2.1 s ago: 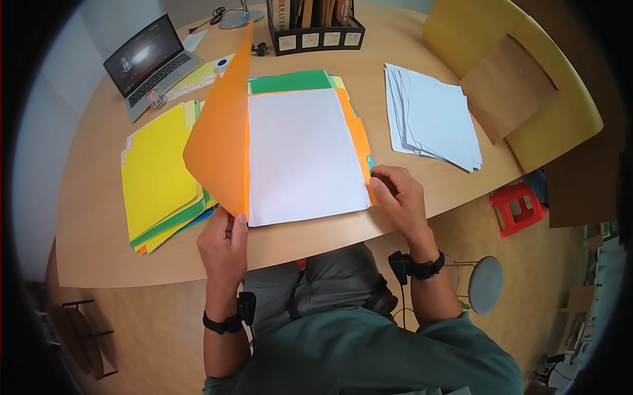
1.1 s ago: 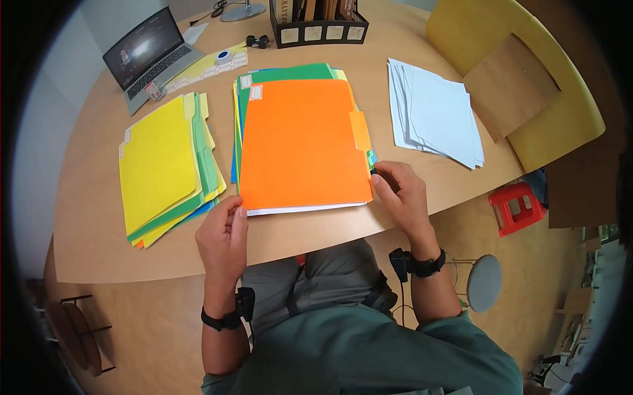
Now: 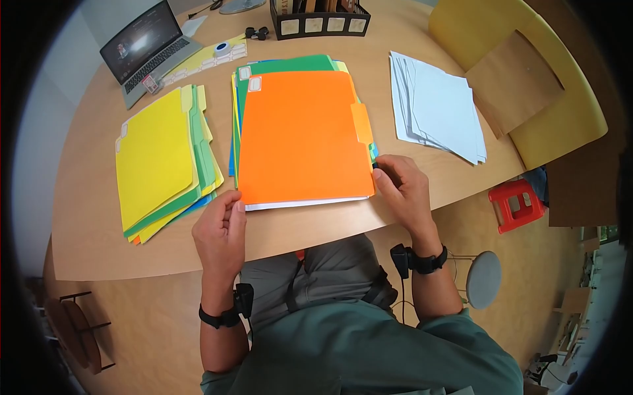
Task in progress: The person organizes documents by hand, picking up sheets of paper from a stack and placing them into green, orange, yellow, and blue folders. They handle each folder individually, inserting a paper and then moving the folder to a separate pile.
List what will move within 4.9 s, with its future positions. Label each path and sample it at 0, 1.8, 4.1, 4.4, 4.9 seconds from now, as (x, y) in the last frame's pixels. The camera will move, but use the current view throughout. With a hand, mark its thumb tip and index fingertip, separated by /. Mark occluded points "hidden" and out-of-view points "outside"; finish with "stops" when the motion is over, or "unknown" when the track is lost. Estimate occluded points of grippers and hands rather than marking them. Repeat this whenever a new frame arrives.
right hand: (377, 172)/(379, 161) (384, 174)/(379, 163) (385, 174)/(380, 163) (389, 177)/(381, 162) (391, 178)/(381, 162)

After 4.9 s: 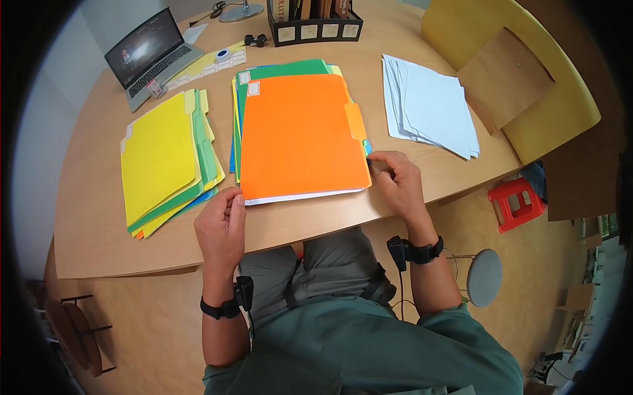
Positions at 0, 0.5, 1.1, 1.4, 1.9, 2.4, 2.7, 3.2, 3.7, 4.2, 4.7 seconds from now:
orange folder: (303, 133) (303, 133) (303, 133) (303, 133) (303, 133) (303, 133) (303, 133) (308, 123) (268, 101) (214, 107) (203, 120)
left hand: (237, 196)/(238, 192) (238, 196)/(238, 193) (238, 197)/(238, 193) (240, 198)/(239, 193) (245, 197)/(242, 190) (247, 198)/(241, 190) (288, 192)/(279, 157) (288, 188)/(278, 159) (249, 155)/(244, 165) (226, 168)/(237, 163) (237, 180)/(242, 173)
right hand: (383, 171)/(373, 156) (380, 171)/(373, 157) (377, 167)/(372, 156) (377, 167)/(373, 156) (376, 172)/(373, 153) (370, 177)/(371, 154) (373, 176)/(371, 155) (374, 173)/(372, 163) (370, 172)/(370, 167) stops

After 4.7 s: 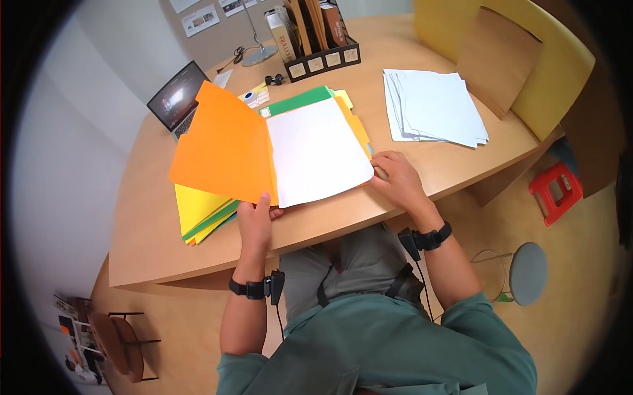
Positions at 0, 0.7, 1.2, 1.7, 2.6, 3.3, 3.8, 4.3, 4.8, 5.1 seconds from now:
orange folder: (235, 150) (314, 146) (245, 144) (213, 173) stops
white paper sheet: (316, 151) (324, 194) (259, 197) (230, 205) (217, 214) stops
green folder: (299, 100) (299, 100) (299, 100) (299, 100) (312, 130) (315, 134) (320, 141) stops
white paper sheet: (440, 107) (440, 107) (440, 107) (440, 107) (440, 107) (440, 107) (440, 107) (443, 104) (442, 101) (402, 95)
left hand: (264, 191)/(269, 187) (273, 191)/(279, 187) (212, 197)/(215, 190) (216, 208)/(210, 199) (302, 181)/(284, 162) (302, 184)/(287, 166) (293, 175)/(285, 170) (277, 170)/(273, 174) (275, 168)/(269, 173) (267, 167)/(262, 177)
right hand: (368, 176)/(371, 169) (367, 180)/(362, 166) (366, 179)/(367, 166) (366, 178)/(366, 165) (356, 164)/(365, 147) (360, 145)/(369, 148) (329, 134)/(332, 143) (412, 126)/(420, 115) (425, 114)/(428, 119) (378, 112)/(385, 113)

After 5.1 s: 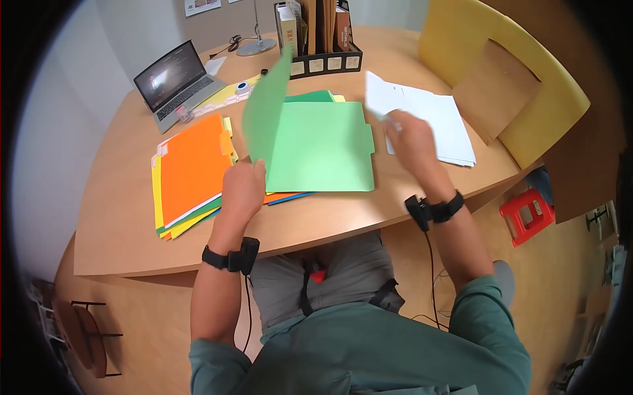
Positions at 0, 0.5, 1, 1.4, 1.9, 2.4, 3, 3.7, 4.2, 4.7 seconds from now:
green folder: (315, 145) (260, 133) (267, 135) (316, 152) (320, 152) (323, 153) (313, 141) (199, 147) (190, 168) (190, 168)
white paper sheet: (405, 111) (322, 146) (318, 150) (348, 194) hidden hidden hidden hidden hidden hidden
left hand: (262, 164)/(255, 173) (263, 174)/(256, 193) (270, 179)/(262, 180) (281, 193)/(266, 179) (282, 197)/(271, 186) (289, 194)/(286, 184) (265, 184)/(273, 177) (161, 203)/(165, 193) (158, 219)/(152, 211) (227, 213)/(230, 217)
right hand: (386, 124)/(391, 126) (295, 178)/(303, 180) (306, 183)/(310, 175) (380, 158)/(381, 151) (368, 169)/(372, 162) (368, 172)/(371, 167) (368, 174)/(370, 169) stops

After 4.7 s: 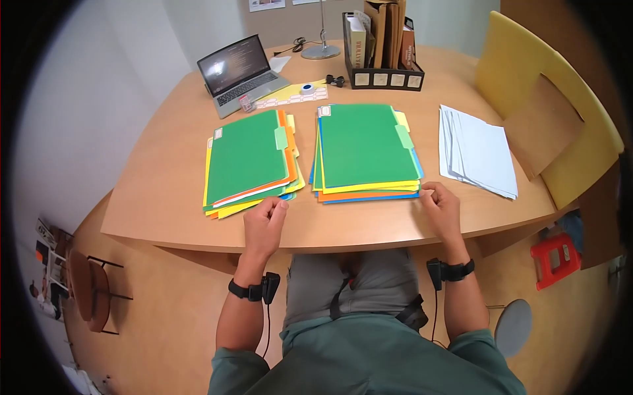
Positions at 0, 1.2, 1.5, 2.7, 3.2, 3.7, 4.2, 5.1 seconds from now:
left hand: (283, 203)/(284, 208) (296, 209)/(292, 216) stops

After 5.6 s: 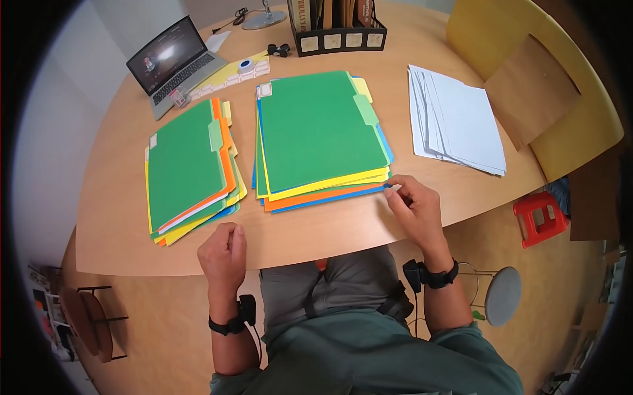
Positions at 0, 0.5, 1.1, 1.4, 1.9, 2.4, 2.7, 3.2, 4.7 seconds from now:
green folder: (319, 129) (319, 129) (319, 129) (319, 129) (319, 129) (316, 129) (318, 129) (322, 129) (272, 128)
white paper sheet: (465, 119) (465, 119) (465, 119) (465, 119) (465, 119) (465, 119) (465, 119) (465, 119) (348, 110)
left hand: (239, 227)/(236, 232) (238, 227)/(236, 232) (238, 227)/(236, 232) (239, 227)/(237, 232) (249, 228)/(245, 232) (280, 197)/(267, 168) (281, 199)/(265, 173) (274, 170)/(268, 172) (254, 177)/(251, 182)

